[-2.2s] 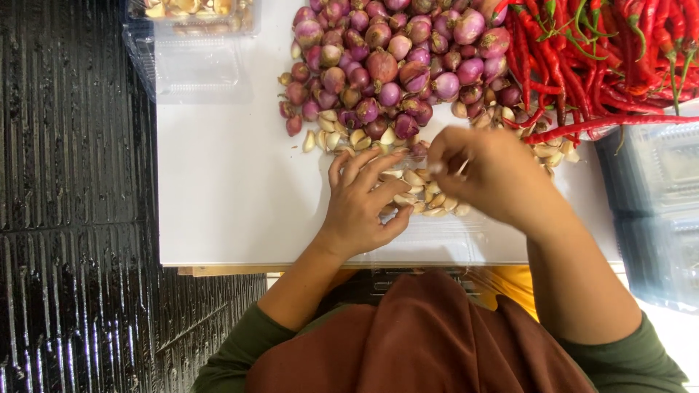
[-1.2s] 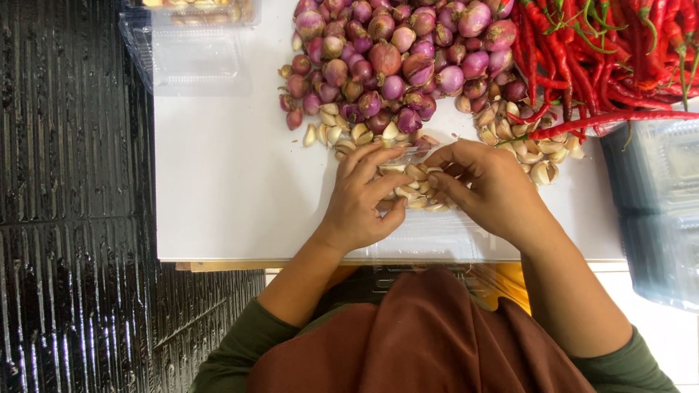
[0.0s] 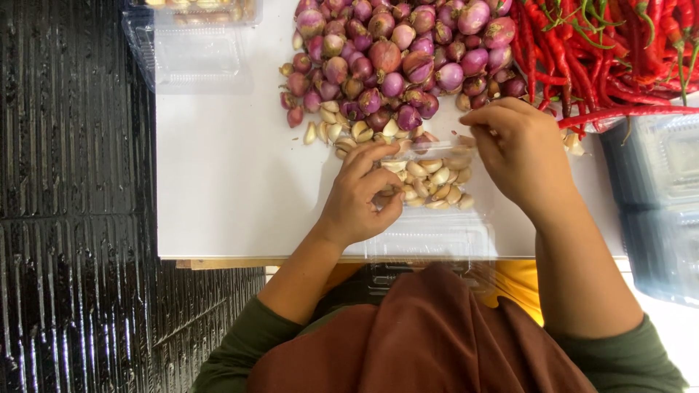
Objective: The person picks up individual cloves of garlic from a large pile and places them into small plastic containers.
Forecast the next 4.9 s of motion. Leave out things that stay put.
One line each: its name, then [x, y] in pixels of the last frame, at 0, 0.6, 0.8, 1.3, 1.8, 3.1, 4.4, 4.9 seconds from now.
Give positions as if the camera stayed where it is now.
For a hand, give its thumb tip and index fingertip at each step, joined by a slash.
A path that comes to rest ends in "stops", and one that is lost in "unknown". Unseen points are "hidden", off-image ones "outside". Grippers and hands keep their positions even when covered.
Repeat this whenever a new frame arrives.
left hand: [399, 192]/[398, 188] [406, 204]/[406, 191] [407, 202]/[407, 190] [407, 200]/[406, 188] [409, 199]/[407, 187] [401, 225]/[409, 165] [393, 194]/[401, 188] [399, 192]/[402, 187]
right hand: [476, 128]/[465, 124] [438, 137]/[424, 135] [453, 143]/[446, 132] [449, 136]/[448, 126] [461, 175]/[459, 182] [473, 146]/[466, 143] [457, 149]/[456, 141] [467, 144]/[454, 138]

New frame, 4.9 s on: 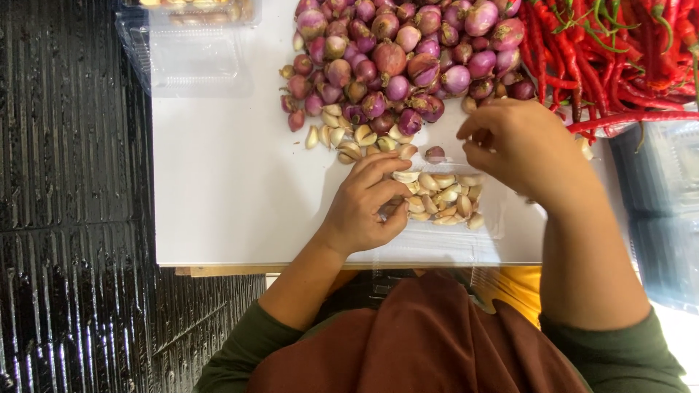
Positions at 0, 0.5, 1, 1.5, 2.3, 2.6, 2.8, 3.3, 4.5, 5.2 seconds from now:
clear plastic clamshell container of garlic: [433, 215] [432, 216] [437, 215] [440, 218] [444, 225] [442, 228] [442, 224] [442, 203] [364, 214] [224, 173]
left hand: [405, 199]/[407, 195] [407, 200]/[408, 192] [408, 219]/[409, 170] [405, 232]/[404, 169] [411, 231]/[405, 175] [409, 230]/[402, 175] [408, 230]/[399, 175] [385, 217]/[382, 160] [331, 249]/[335, 184] [223, 189]/[211, 156]
right hand: [474, 150]/[460, 143] [466, 190]/[450, 181] [491, 234]/[500, 174] [493, 244]/[501, 172] [494, 225]/[512, 191] [495, 223]/[508, 195] [494, 227]/[504, 196] [527, 211]/[519, 178] [396, 169]/[396, 149] [181, 36]/[184, 32]

